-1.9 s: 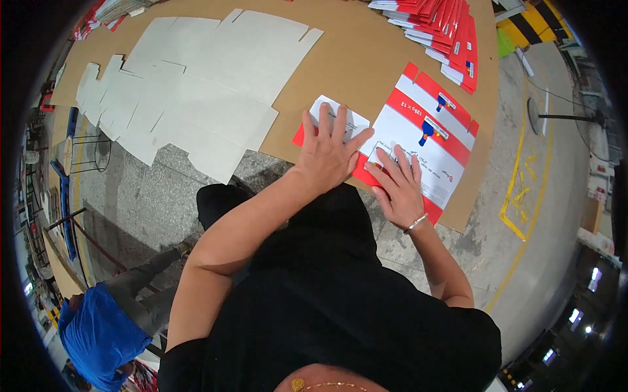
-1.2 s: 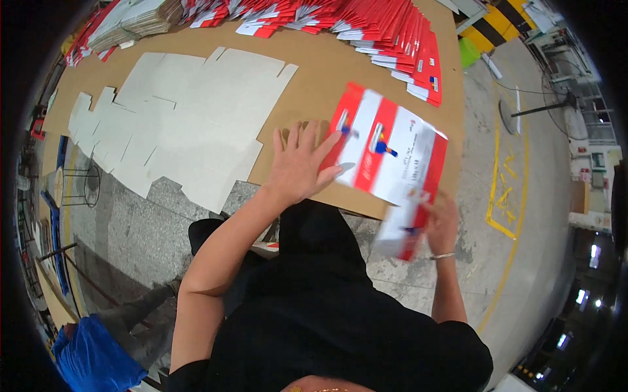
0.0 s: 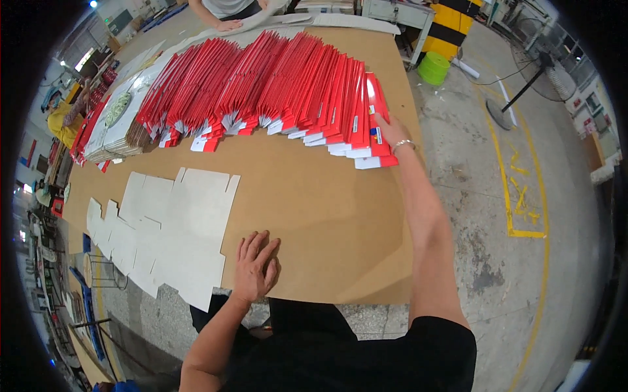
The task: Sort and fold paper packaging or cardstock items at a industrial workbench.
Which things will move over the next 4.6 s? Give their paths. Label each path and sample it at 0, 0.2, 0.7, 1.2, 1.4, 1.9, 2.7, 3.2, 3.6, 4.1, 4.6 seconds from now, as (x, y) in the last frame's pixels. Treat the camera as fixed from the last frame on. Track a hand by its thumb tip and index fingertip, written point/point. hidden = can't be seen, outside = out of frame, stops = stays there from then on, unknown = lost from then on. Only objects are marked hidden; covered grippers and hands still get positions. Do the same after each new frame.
red and white carton blank: (191, 230) (191, 230) (191, 230) (178, 245) (227, 256) (278, 250) (274, 261) (275, 264) (266, 244) (291, 273) (280, 252)
left hand: (272, 263)/(274, 243) (267, 265)/(269, 244) (271, 262)/(275, 242) (229, 270)/(204, 250) (257, 298)/(238, 261) (294, 284)/(288, 268) (299, 287)/(310, 266) (328, 298)/(323, 281) (250, 288)/(235, 261) (262, 276)/(268, 266) (223, 290)/(229, 274)
right hand: (375, 112)/(384, 113) (374, 112)/(378, 115) (399, 136)/(400, 126) (278, 316)/(259, 297) (287, 304)/(270, 292) (368, 273)/(385, 257) (319, 303)/(315, 295) (315, 292)/(310, 278) (293, 265)/(278, 240) (326, 286)/(317, 258) (298, 282)/(288, 258)

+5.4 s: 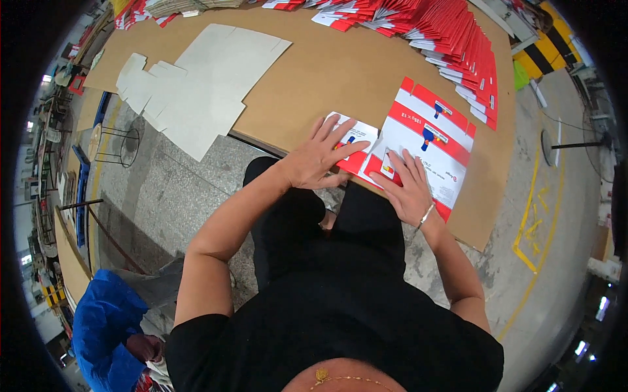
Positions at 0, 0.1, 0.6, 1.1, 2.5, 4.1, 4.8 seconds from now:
red and white carton blank: (414, 152) (415, 153) (415, 153) (414, 153) (463, 206) hidden hidden
red and white carton blank: (206, 86) (206, 86) (206, 86) (206, 86) (206, 86) (206, 86) (259, 80)
left hand: (346, 170)/(368, 143) (351, 173)/(368, 146) (352, 164)/(366, 140) (359, 168)/(372, 144) (332, 129)/(334, 104) (187, 126)/(168, 141) (249, 124)/(256, 118)
right hand: (386, 191)/(372, 174) (386, 191)/(371, 176) (383, 192)/(370, 175) (381, 192)/(378, 167) (496, 249)/(505, 224) (381, 192)/(377, 160) (307, 134)/(275, 119)

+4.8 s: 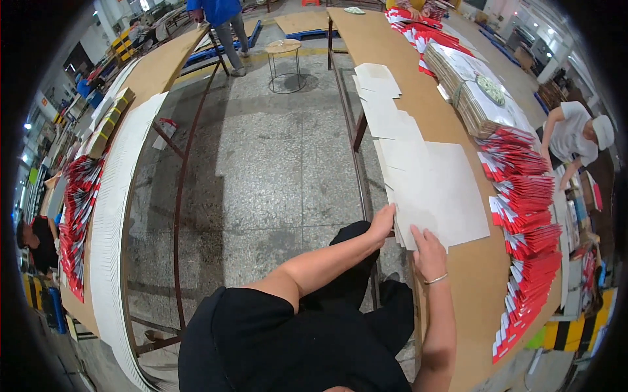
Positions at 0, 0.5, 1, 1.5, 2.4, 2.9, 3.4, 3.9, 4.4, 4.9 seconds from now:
red and white carton blank: (430, 191) (438, 190) (440, 313) (442, 320) (427, 317) (457, 302) (454, 313) (454, 329) (456, 336) (459, 338)
left hand: (397, 205)/(400, 206) (392, 210)/(389, 203) (407, 337)/(436, 333) (430, 356)/(435, 351) (411, 365)/(428, 356) (414, 338)/(421, 329) (422, 295)/(429, 295) (420, 304)/(431, 300) (439, 272)/(446, 232) (433, 298)/(457, 294)
right hand: (416, 253)/(417, 225) (458, 266)/(464, 242) (426, 384)/(444, 385) (439, 370)/(455, 372) (413, 367)/(418, 366) (429, 345)/(442, 341) (430, 337)/(447, 323) (423, 342)/(442, 329) (416, 344)/(437, 329) (421, 342)/(427, 327)

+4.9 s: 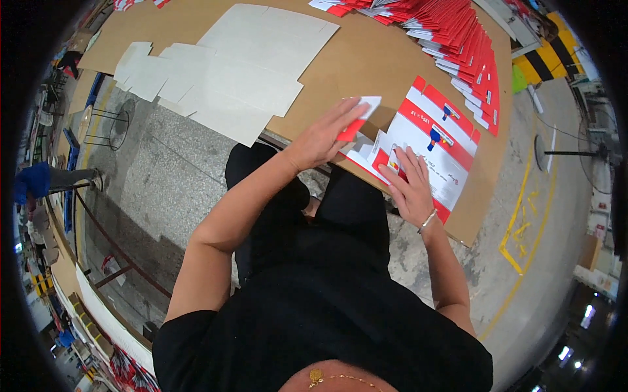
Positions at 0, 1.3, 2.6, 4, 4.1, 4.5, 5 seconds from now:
red and white carton blank: (424, 152) (420, 152) (426, 149) (488, 117) stops
left hand: (351, 139)/(370, 112) (358, 159)/(374, 138) (380, 127)/(382, 101) (356, 116)/(362, 96) (353, 116)/(356, 93) (277, 124)/(270, 104) (251, 100)/(241, 87)
right hand: (393, 185)/(381, 167) (389, 190)/(371, 175) (384, 184)/(381, 160) (499, 110)/(493, 110) (498, 126)/(503, 125) (415, 161)/(412, 148) (280, 63)/(252, 51)

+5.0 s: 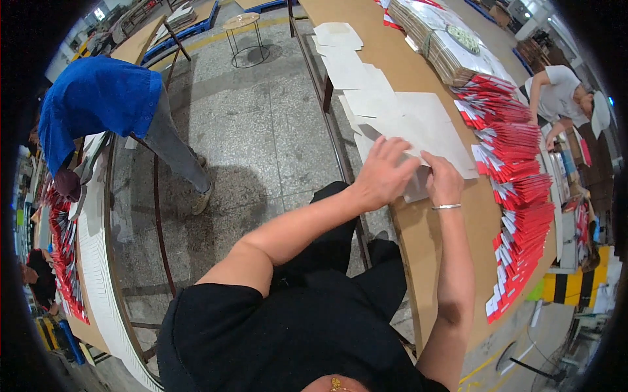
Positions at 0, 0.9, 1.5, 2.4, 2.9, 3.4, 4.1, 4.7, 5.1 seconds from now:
red and white carton blank: (404, 157) (432, 284) (446, 291) (441, 322) (455, 272) (460, 286) (451, 284) stops
left hand: (406, 179)/(411, 166) (394, 295)/(433, 292) (416, 307)/(428, 301) (399, 320)/(425, 325) (375, 289)/(398, 271) (396, 249)/(398, 245) (375, 231)/(398, 236) (414, 220)/(423, 203) (411, 261)/(432, 257)
right hand: (433, 171)/(429, 147) (431, 352)/(434, 342) (435, 335)/(452, 336) (416, 335)/(406, 329) (410, 299)/(427, 284) (420, 307)/(438, 292) (407, 295)/(422, 279) (414, 299)/(426, 282) (411, 297)/(414, 279)

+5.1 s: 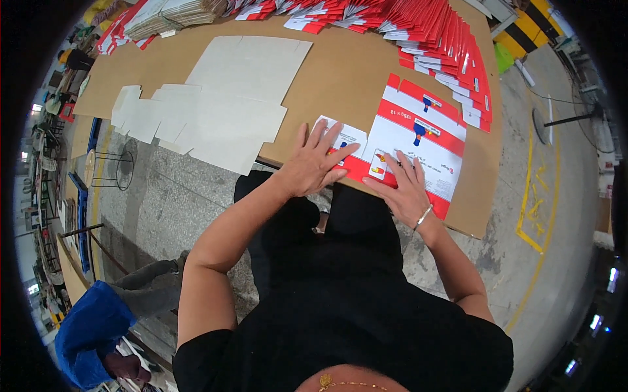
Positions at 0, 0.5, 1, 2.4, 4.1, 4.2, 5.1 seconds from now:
red and white carton blank: (404, 149) (408, 146) (408, 143) (474, 132) (470, 130) (470, 130) hidden
red and white carton blank: (231, 98) (231, 98) (231, 98) (231, 98) (216, 104) (220, 99) (411, 142)
left hand: (343, 171)/(357, 146) (350, 168)/(358, 141) (354, 163)/(365, 138) (349, 143)/(354, 121) (271, 144)/(249, 127) (272, 142)/(250, 125) (428, 176)/(424, 172)
right hand: (384, 193)/(366, 180) (382, 191)/(371, 172) (381, 192)/(371, 173) (500, 160)/(505, 147) (252, 51)/(225, 51) (256, 41)/(226, 39) (474, 205)/(482, 204)

